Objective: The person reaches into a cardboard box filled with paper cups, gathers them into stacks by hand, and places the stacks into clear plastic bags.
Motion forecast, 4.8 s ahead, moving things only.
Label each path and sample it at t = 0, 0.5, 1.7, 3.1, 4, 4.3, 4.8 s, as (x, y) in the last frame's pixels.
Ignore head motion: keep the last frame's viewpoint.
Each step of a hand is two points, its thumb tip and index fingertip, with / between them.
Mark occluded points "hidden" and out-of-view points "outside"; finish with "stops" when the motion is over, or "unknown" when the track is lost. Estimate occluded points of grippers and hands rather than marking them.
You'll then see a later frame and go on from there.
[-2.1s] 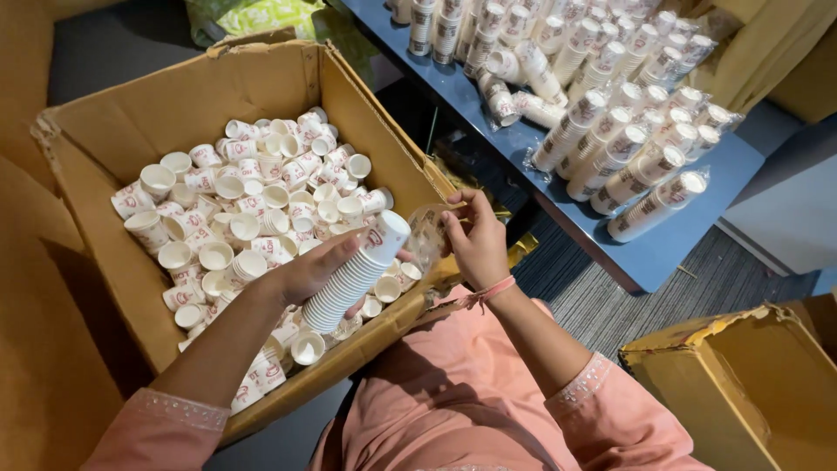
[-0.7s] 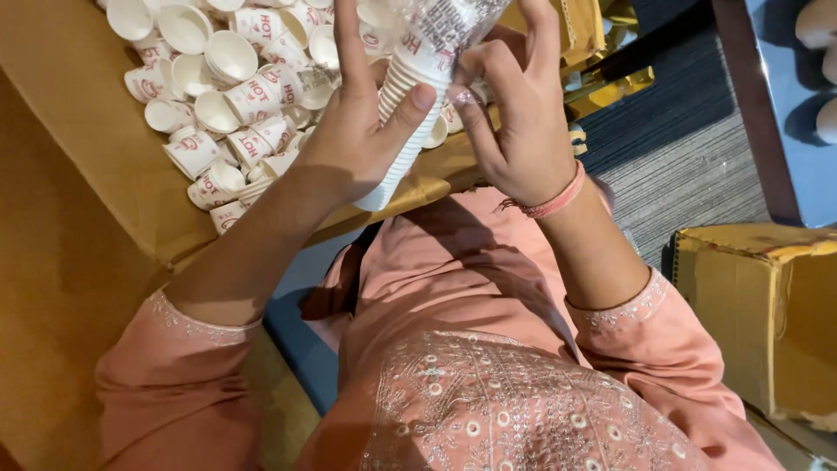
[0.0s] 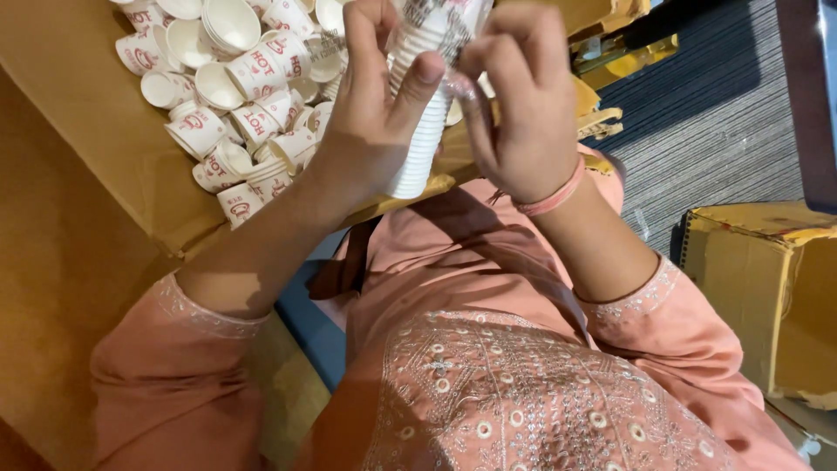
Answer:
tall stack of paper cups: (425, 92) (424, 77) (396, 49) (443, 42) (401, 56) (390, 40) (409, 89)
clear plastic sleeve bag: (442, 26) outside outside (437, 36) (407, 51) (403, 30) (409, 89)
left hand: (421, 65)/(402, 32) (389, 39)/(419, 61) (356, 39)/(367, 13) (388, 58)/(382, 46) (421, 87)/outside (410, 79)/outside (423, 122)/(411, 46)
right hand: (462, 72)/(482, 54) (437, 77)/(465, 62) (436, 110)/(450, 80) (522, 12)/(539, 3) (498, 64)/(493, 65) (475, 81)/(503, 9) (436, 150)/(431, 108)

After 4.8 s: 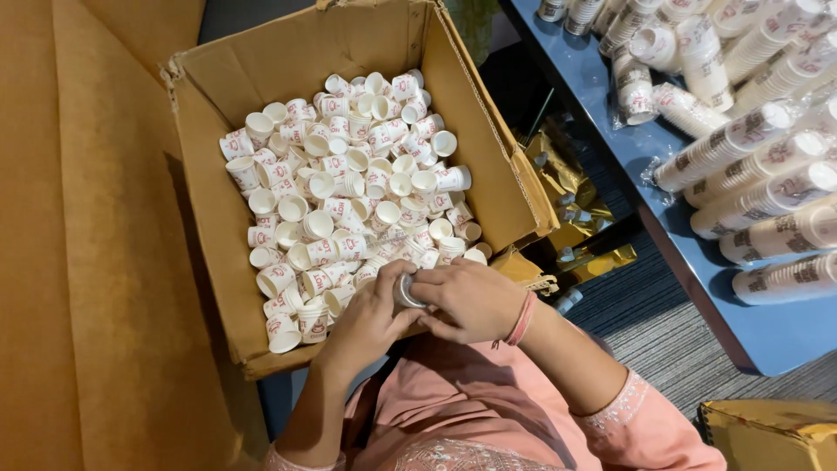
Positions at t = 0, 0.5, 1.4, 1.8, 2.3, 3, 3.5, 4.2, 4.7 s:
tall stack of paper cups: (409, 290) (399, 277) (346, 270) (709, 346) (818, 319) (806, 262) stops
clear plastic sleeve bag: (409, 290) (400, 275) (346, 270) (709, 346) (818, 319) (806, 262) stops
left hand: (419, 309)/(406, 269) (411, 301)/(391, 239) (343, 349)/(350, 291) (413, 294)/(416, 253) (422, 292)/(423, 259) (425, 304)/(417, 270) (436, 308)/(426, 271) (433, 308)/(424, 273) (438, 303)/(427, 270)
right hand: (426, 324)/(420, 299) (414, 317)/(410, 291) (426, 319)/(444, 255) (685, 331)/(705, 323) (773, 322)/(829, 326) (727, 309)/outside (657, 319)/(698, 273) (696, 344)/(717, 303) (681, 345)/(690, 316)

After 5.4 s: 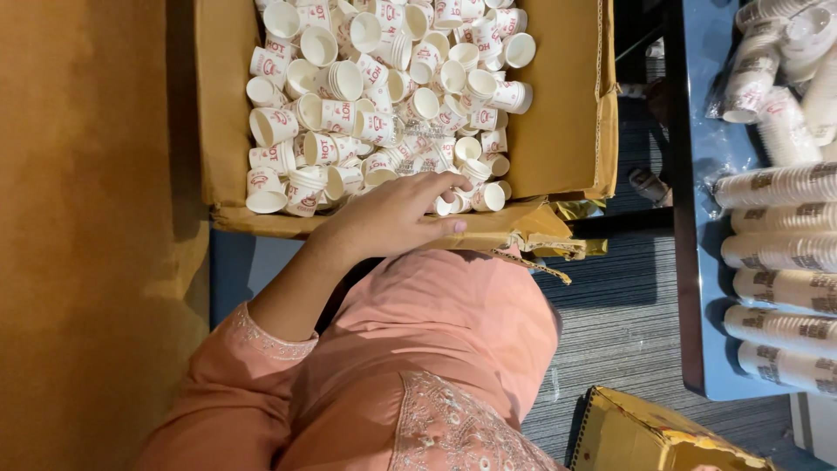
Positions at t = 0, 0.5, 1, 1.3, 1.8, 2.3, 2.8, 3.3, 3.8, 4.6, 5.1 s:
cardboard box of paper cups: (399, 105) (414, 91) (401, 58) (399, 101) (380, 121) (368, 112) (358, 121) (359, 65) stops
short stack of paper cups: hidden hidden hidden hidden hidden hidden (418, 161) (411, 154) (403, 212) (405, 217) (399, 201)
white paper cup with red print: hidden hidden hidden hidden hidden hidden hidden hidden (478, 182) (411, 208) hidden
left hand: (461, 229)/(465, 181) (428, 179)/(434, 169) (416, 183)/(417, 167) (403, 256)/(404, 242) (406, 252)/(412, 245) (413, 262)/(423, 256) (392, 283)/(390, 280) (398, 162)/(393, 136) (404, 228)/(423, 192) (404, 251)/(429, 208) (413, 222)/(419, 185)
right hand: (638, 390)/(663, 365) (437, 252)/(456, 223) (439, 251)/(427, 217) (412, 305)/(403, 258) (408, 314)/(403, 269) (396, 279)/(404, 263) (404, 173)/(423, 134) (416, 188)/(428, 164) (477, 184)/(492, 154) (392, 254)/(389, 227) (444, 222)/(459, 189)

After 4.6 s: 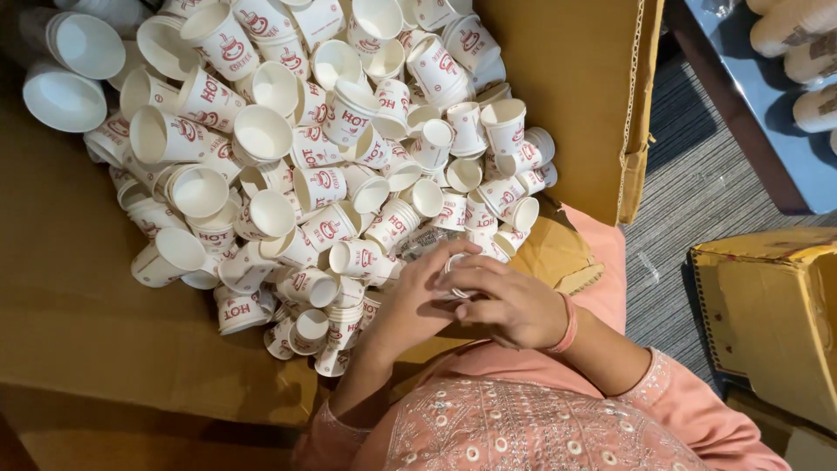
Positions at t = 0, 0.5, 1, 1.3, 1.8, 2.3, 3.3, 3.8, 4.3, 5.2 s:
short stack of paper cups: (458, 277) (441, 265) (472, 288) (470, 282) (466, 286) (465, 281) (413, 259) (365, 271) (360, 257) (414, 271)
white paper cup with red print: hidden (499, 224) (479, 274) hidden hidden hidden hidden hidden hidden hidden
white paper cup with red print: hidden hidden (500, 194) (517, 195) (486, 261) (476, 269) hidden hidden hidden hidden
white paper cup with red print: hidden hidden hidden hidden hidden hidden (435, 216) (367, 263) hidden hidden
nested paper cups with red print: hidden hidden hidden hidden hidden hidden hidden hidden (403, 157) (433, 239)
left hand: (479, 307)/(472, 249) (467, 274)/(448, 236) (497, 314)/(476, 228) (500, 306)/(479, 232) (500, 304)/(460, 223) (491, 295)/(477, 257) (442, 262)/(380, 209) (400, 285)/(380, 235) (393, 253)/(345, 213) (452, 285)/(425, 230)
right hand: (469, 316)/(458, 312) (493, 251)/(487, 214) (497, 291)/(462, 243) (512, 199)/(524, 147) (521, 270)/(511, 254) (505, 294)/(493, 273) (470, 233)/(459, 217) (477, 219)/(458, 210) (422, 182)/(417, 169) (466, 287)/(438, 273)

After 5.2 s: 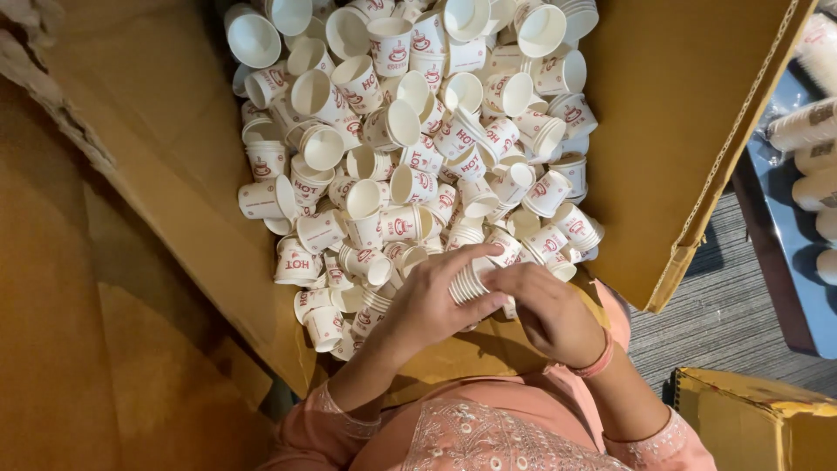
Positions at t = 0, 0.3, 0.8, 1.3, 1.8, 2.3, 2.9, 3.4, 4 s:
short stack of paper cups: (471, 280) (436, 259) (446, 264) (474, 285) (476, 280) (471, 284) (485, 295) (484, 299) (484, 282)
nested paper cups with red print: hidden hidden (487, 218) (502, 267) (492, 271) hidden hidden hidden hidden
white paper cup with red print: hidden hidden hidden (549, 184) (549, 184) (553, 212) (497, 284) hidden hidden
nested paper cups with red print: hidden hidden hidden hidden hidden hidden hidden (508, 169) (528, 261)
left hand: (505, 301)/(494, 246) (461, 259)/(438, 224) (475, 271)/(454, 228) (504, 304)/(487, 242) (498, 304)/(487, 244) (498, 299)/(485, 258) (508, 326)/(487, 232) (505, 322)/(498, 262) (508, 302)/(495, 239)
right hand: (510, 311)/(492, 288) (499, 271)/(480, 237) (514, 242)/(504, 222) (513, 293)/(523, 272) (514, 305)/(506, 292) (549, 223)/(544, 188) (498, 280)/(505, 256) (517, 190)/(508, 144) (553, 272)/(570, 217)

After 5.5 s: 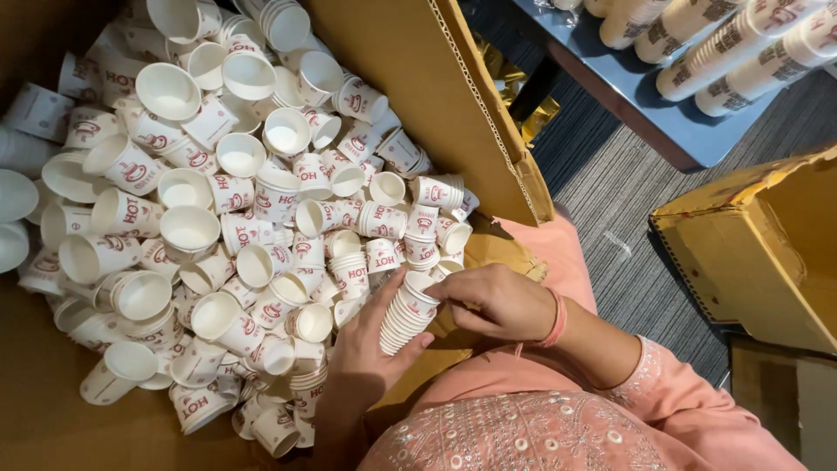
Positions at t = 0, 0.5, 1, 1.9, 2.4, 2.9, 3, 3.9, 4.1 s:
short stack of paper cups: (405, 318) (407, 324) (374, 307) (424, 322) (420, 321) (349, 317) (357, 317) (409, 315) (414, 322)
white paper cup with red print: hidden (415, 223) (419, 224) (440, 290) (432, 289) hidden hidden hidden hidden
nested paper cups with red print: hidden hidden hidden hidden hidden hidden hidden (452, 267) (438, 294)
left hand: (431, 335)/(398, 268) (440, 344)/(416, 281) (401, 315)/(357, 268) (447, 344)/(415, 270) (442, 349)/(416, 280) (377, 328)/(311, 291) (388, 330)/(325, 293) (434, 333)/(404, 273) (436, 335)/(413, 270)
right hand: (455, 308)/(431, 299) (442, 340)/(426, 319) (440, 258)/(421, 220) (477, 289)/(471, 278) (462, 335)/(437, 333) (432, 293)/(402, 276) (440, 266)/(412, 246) (481, 276)/(493, 246) (468, 305)/(447, 267)

